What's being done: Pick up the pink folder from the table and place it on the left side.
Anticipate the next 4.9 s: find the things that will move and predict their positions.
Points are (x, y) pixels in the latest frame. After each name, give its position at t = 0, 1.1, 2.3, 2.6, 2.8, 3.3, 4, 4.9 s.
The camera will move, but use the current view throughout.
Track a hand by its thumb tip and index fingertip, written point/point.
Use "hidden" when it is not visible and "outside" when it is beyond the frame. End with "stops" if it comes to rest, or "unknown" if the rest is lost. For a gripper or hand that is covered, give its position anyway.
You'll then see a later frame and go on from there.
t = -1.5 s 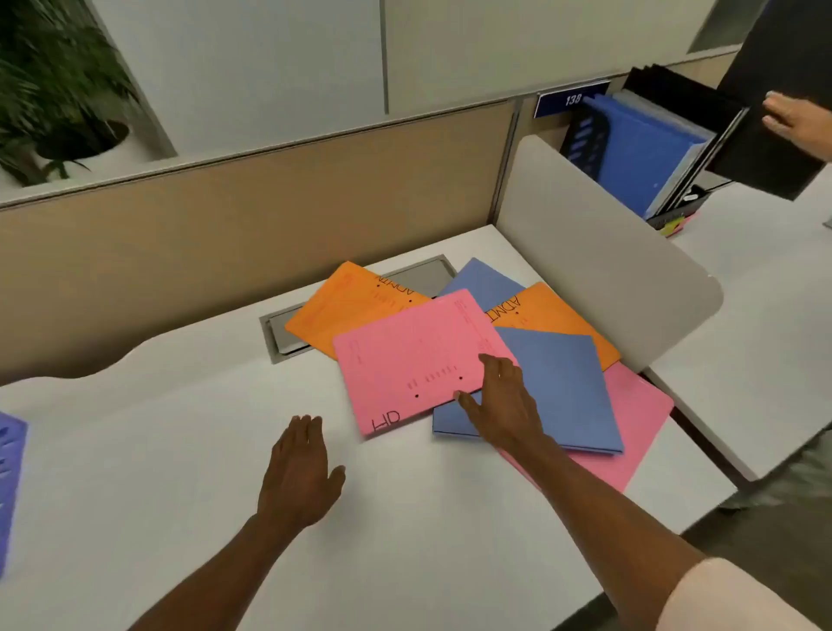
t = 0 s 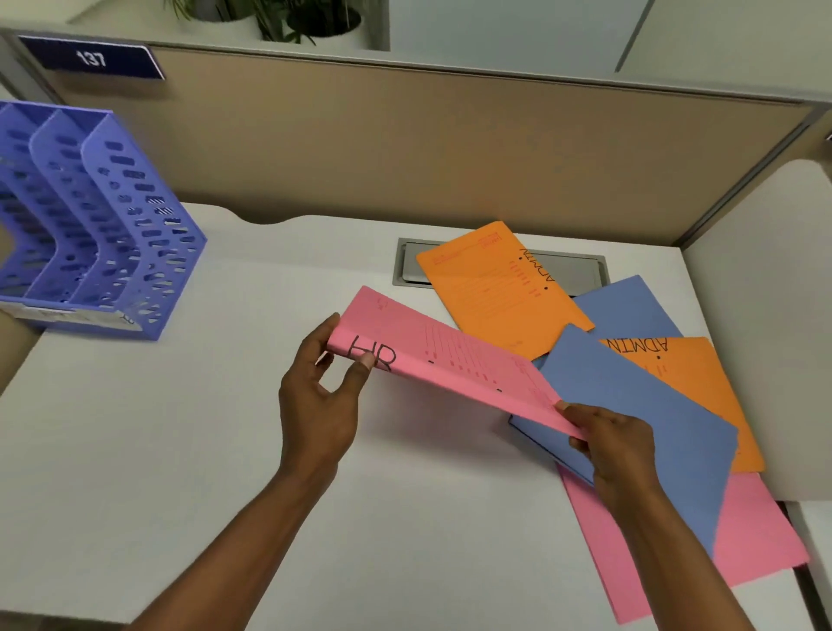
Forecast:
pink HR folder: (449, 360) (148, 473) (141, 509) (54, 489) outside outside outside (113, 416)
left hand: (363, 357)/(331, 315) (136, 450)/(33, 395) (98, 483)/(86, 459) (43, 493)/(24, 466) outside outside outside (113, 499)/(121, 465)
right hand: (556, 409)/(559, 414) (331, 547)/(347, 530) (295, 486)/(298, 463) (209, 483)/(213, 457) (137, 498)/(140, 479) (76, 517)/(104, 472) (77, 505)/(108, 467) (180, 525)/(202, 508)

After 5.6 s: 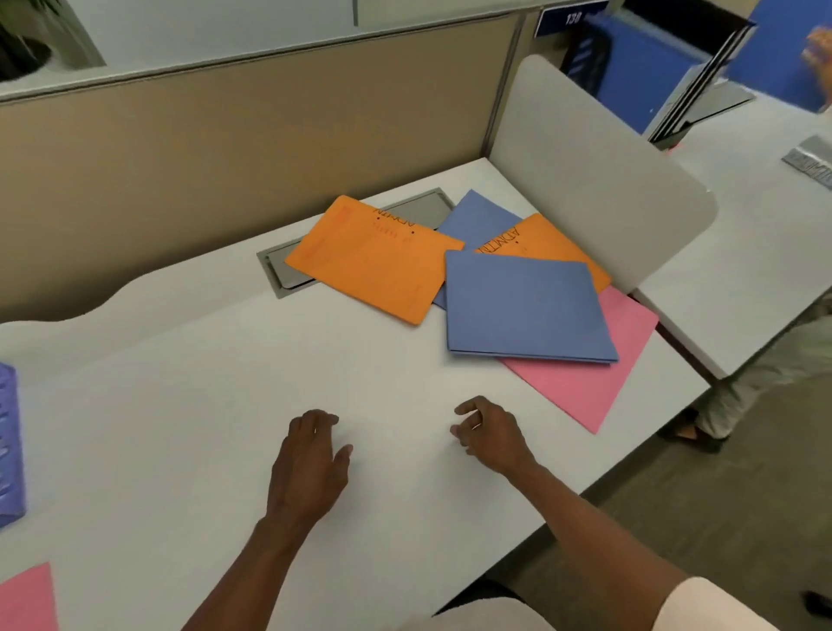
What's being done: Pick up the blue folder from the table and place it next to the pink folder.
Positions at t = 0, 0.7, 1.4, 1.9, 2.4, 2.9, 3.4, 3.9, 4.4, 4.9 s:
blue FINANCE folder: (525, 306) (544, 297) (537, 299) (543, 295) (485, 313) (440, 346) (419, 376) (373, 412) (298, 527) (219, 593)
left hand: (353, 444)/(342, 420) (465, 353)/(438, 324) (474, 360)/(446, 312) (436, 338)/(433, 328) (434, 364)/(423, 373) (398, 408)/(383, 408) (388, 456)/(368, 450) (337, 506)/(297, 487) (221, 620)/(172, 613) outside
right hand: (458, 426)/(465, 416) (593, 350)/(611, 341) (607, 336)/(612, 338) (626, 263)/(621, 274) (523, 312)/(531, 320) (497, 364)/(500, 347) (469, 386)/(470, 359) (425, 412)/(424, 382) (337, 504)/(339, 461) (258, 576)/(274, 519)

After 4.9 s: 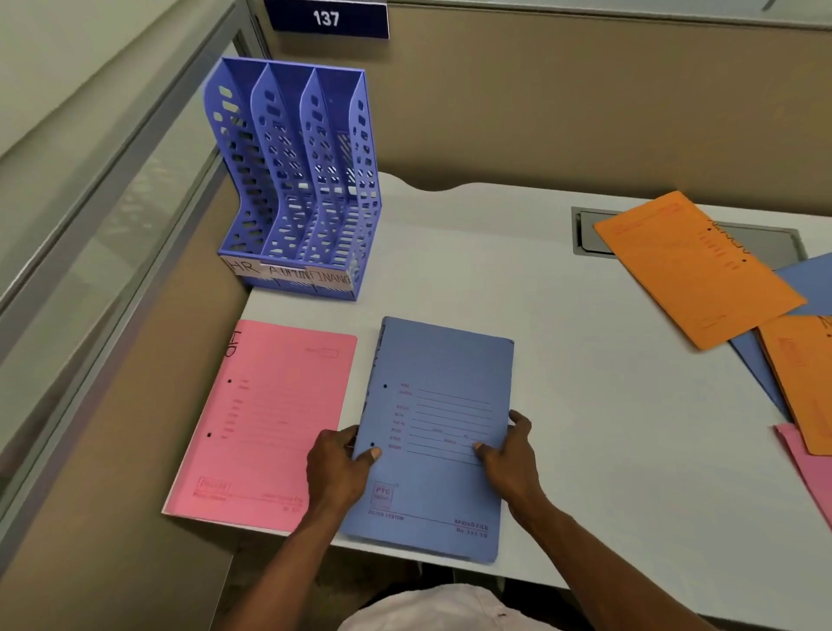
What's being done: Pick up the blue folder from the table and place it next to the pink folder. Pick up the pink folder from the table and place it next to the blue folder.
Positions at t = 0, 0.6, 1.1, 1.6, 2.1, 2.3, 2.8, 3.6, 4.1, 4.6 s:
blue FINANCE folder: (433, 436) (418, 441) (416, 443) (457, 368) stops
pink HR folder: (813, 471) (813, 471) (813, 471) (813, 471) (813, 471) (813, 471) outside outside outside outside
left hand: (379, 449)/(368, 432) (366, 451)/(353, 441) (374, 459)/(349, 435) (472, 459)/(448, 411) (729, 489)/(705, 436) (797, 490)/(765, 432) outside/(831, 438) outside outside outside
right hand: (477, 447)/(502, 417) (466, 448)/(485, 434) (476, 463)/(494, 433) (641, 510)/(638, 499) outside outside outside outside outside outside

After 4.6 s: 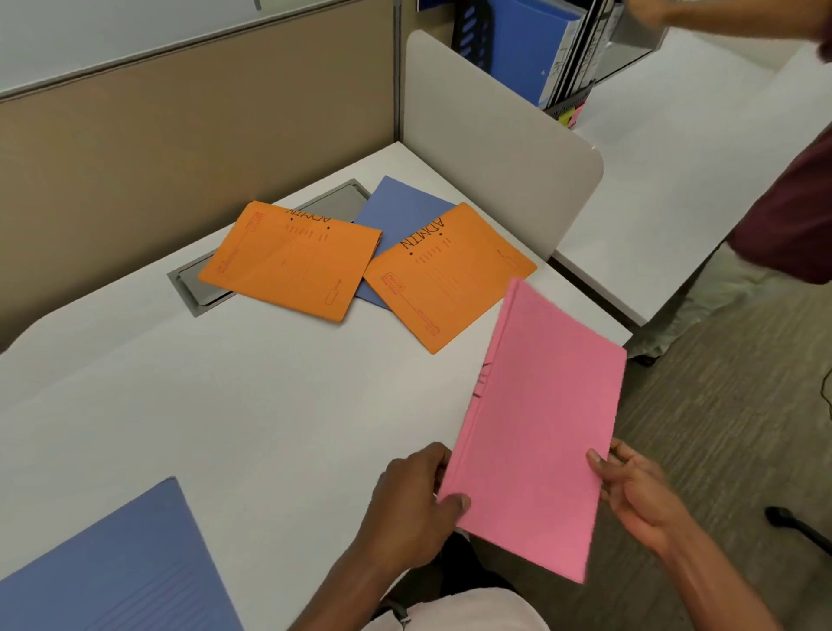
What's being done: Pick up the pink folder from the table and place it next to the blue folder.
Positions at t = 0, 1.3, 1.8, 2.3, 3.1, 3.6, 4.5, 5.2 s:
pink HR folder: (539, 427) (302, 419) (283, 447) (255, 503) outside outside outside outside
left hand: (468, 484)/(462, 459) (159, 455)/(148, 419) (147, 548)/(153, 498) (119, 614)/(103, 578) outside outside outside outside
right hand: (585, 459)/(581, 440) (363, 420)/(348, 386) (347, 455)/(331, 420) (309, 506)/(293, 491) (207, 585)/(185, 564) outside outside outside

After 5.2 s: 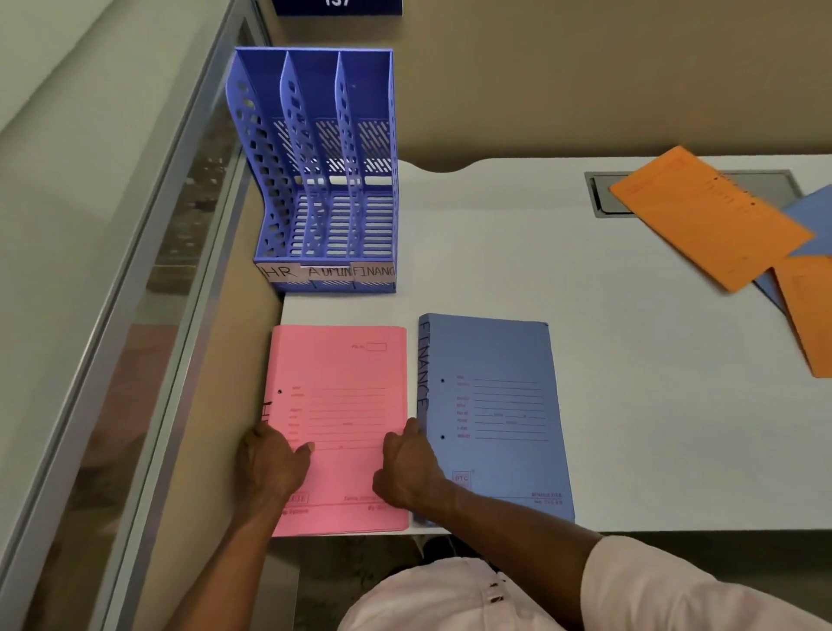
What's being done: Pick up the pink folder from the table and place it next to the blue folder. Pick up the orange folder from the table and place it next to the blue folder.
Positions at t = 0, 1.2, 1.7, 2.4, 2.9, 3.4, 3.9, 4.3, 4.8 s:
pink HR folder: (338, 427) (330, 404) stops
orange ADMIN folder: (709, 216) (709, 216) (709, 216) (709, 216) (698, 222) (686, 217) (706, 209) (694, 284) (663, 358)
left hand: (310, 449)/(275, 438) (658, 456)/(635, 408) (691, 441)/(672, 395) (737, 301)/(701, 286) (758, 260)/(729, 273) (763, 246)/(732, 264) (724, 278)/(656, 254) (716, 224)/(662, 170) (679, 330)/(663, 304)
right hand: (373, 469)/(385, 443) (702, 476)/(710, 459) (761, 458)/(767, 446) outside (798, 238)/(819, 220) (795, 227)/(802, 205) outside outside (817, 266)/(816, 242)

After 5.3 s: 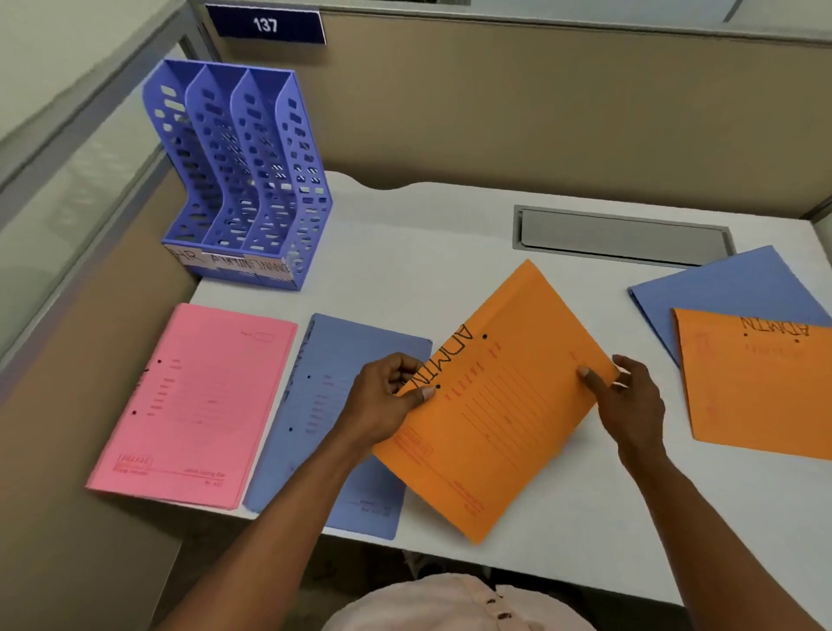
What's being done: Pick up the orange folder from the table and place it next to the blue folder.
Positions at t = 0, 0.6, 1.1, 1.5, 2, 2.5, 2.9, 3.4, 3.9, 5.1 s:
orange ADMIN folder: (494, 397) (495, 447) (502, 447) (493, 451) (481, 455) (461, 442) stops
orange ADMIN folder: (761, 383) (761, 383) (761, 383) (761, 383) (761, 383) (761, 383) (761, 383) (779, 391) (790, 387) (600, 396)
left hand: (432, 393)/(427, 379) (437, 458)/(424, 427) (447, 476)/(427, 446) (445, 479)/(423, 446) (451, 479)/(425, 448) (557, 440)/(535, 393) (679, 365)/(672, 328) (752, 353)/(732, 302) (786, 364)/(769, 327) (561, 419)/(548, 371)
right hand: (577, 371)/(608, 368) (542, 442)/(567, 419) (535, 442)/(568, 426) (531, 456)/(565, 439) (548, 462)/(572, 443) (690, 486)/(709, 479) (800, 449)/(810, 457) (810, 444)/(810, 452) (798, 437)/(799, 444) (650, 450)/(659, 421)

